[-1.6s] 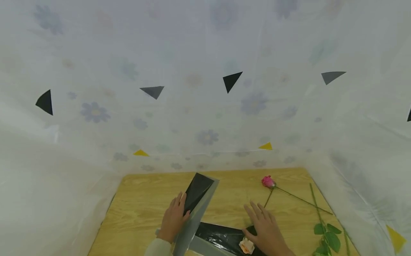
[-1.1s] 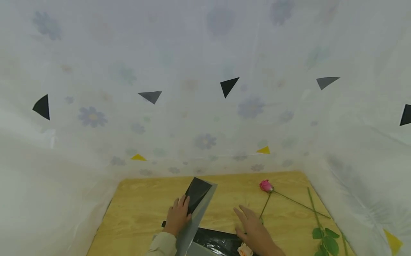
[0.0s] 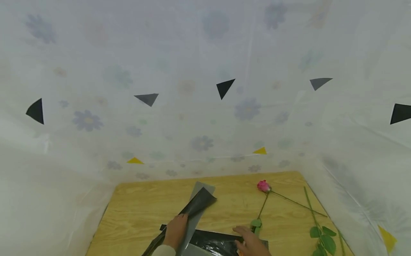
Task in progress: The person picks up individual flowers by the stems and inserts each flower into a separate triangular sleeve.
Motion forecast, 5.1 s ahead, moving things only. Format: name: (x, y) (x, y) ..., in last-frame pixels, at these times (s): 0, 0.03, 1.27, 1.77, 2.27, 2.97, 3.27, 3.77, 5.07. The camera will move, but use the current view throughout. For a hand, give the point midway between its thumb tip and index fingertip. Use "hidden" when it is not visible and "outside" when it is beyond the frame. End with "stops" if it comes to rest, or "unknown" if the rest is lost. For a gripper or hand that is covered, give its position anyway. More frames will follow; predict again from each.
black triangular flower sleeve: (189, 212) (190, 213) (216, 255) (218, 255) (213, 255) outside (212, 255) (208, 254) outside
left hand: (188, 220) (188, 221) outside outside unknown
right hand: (235, 236) (235, 237) (243, 245) unknown

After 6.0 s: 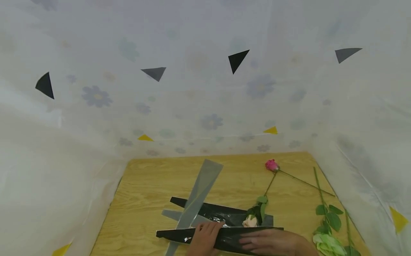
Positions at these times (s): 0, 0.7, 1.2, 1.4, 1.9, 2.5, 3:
black triangular flower sleeve: (225, 238) (216, 236) (192, 232) (192, 233) (191, 232) (191, 231) (189, 225)
peach rose: (259, 206) (259, 206) (259, 206) (260, 208) (258, 208) (256, 207) (252, 195)
left hand: (225, 237) (220, 234) (196, 229) (195, 230) (196, 228) (196, 228) (191, 223)
right hand: (250, 238) (239, 236) (257, 215) (257, 215) (256, 216) (253, 218) (252, 202)

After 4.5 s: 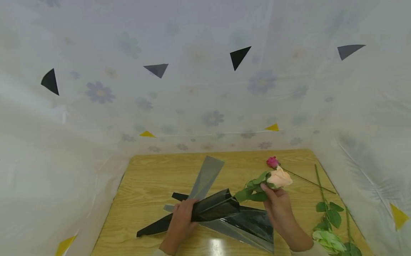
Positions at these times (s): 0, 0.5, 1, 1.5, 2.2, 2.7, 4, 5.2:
black triangular flower sleeve: hidden (201, 211) (204, 210) (203, 212) (206, 213) (209, 216) (225, 224) (236, 219)
peach rose: hidden (241, 195) (234, 197) (227, 201) (217, 208) (215, 217) (232, 225) (250, 219)

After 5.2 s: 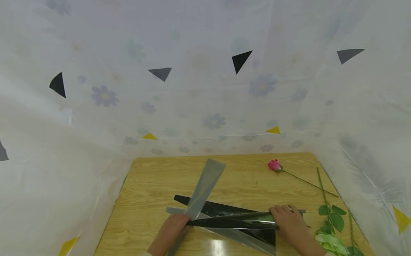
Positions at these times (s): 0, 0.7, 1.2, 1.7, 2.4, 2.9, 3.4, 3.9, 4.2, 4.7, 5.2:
black triangular flower sleeve: (238, 221) (229, 225) (236, 229) (231, 226) (240, 224) (235, 225) (224, 227) (221, 229) (219, 229) (207, 218) (215, 223)
peach rose: (252, 221) (243, 224) (258, 230) (241, 226) (255, 224) (251, 225) (237, 226) (231, 228) (231, 228) (214, 217) (220, 222)
left hand: (192, 225) (211, 226) (230, 228) (217, 226) (194, 226) (188, 226) (206, 227) (226, 232) (231, 230) (214, 220) (220, 223)
right hand: (274, 223) (259, 224) (238, 230) (249, 228) (270, 225) (279, 228) (261, 228) (247, 233) (240, 232) (261, 209) (249, 225)

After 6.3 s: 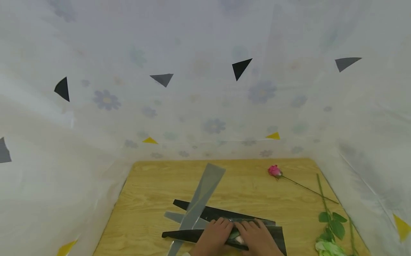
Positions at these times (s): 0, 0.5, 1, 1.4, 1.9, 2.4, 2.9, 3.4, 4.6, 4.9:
black triangular flower sleeve: (228, 237) (231, 235) (240, 231) (242, 229) (239, 228) (240, 230) (240, 231) (231, 234) (225, 237) (227, 236)
peach rose: (234, 236) (237, 234) (252, 230) (256, 228) (255, 228) (258, 230) (255, 232) (243, 233) (232, 236) (234, 235)
left hand: (236, 237) (230, 236) (212, 231) (202, 229) (195, 229) (195, 229) (203, 231) (216, 234) (236, 240) (230, 238)
right hand: (238, 240) (249, 241) (263, 234) (272, 232) (280, 232) (281, 235) (272, 237) (260, 237) (238, 242) (241, 241)

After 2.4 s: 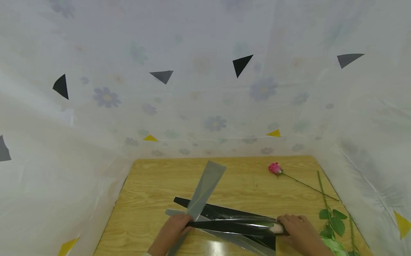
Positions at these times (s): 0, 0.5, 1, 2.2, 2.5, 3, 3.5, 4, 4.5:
black triangular flower sleeve: (241, 227) (240, 229) (231, 232) (225, 234) (228, 233) (233, 230) (225, 229) (232, 232) (231, 238)
peach rose: (259, 227) (256, 229) (244, 230) (233, 233) (235, 232) (243, 229) (234, 228) (244, 232) (237, 238)
left hand: (196, 226) (204, 228) (216, 232) (236, 237) (230, 235) (216, 232) (205, 229) (215, 231) (229, 239)
right hand: (282, 232) (272, 234) (261, 234) (238, 239) (242, 238) (252, 234) (266, 232) (256, 236) (242, 239)

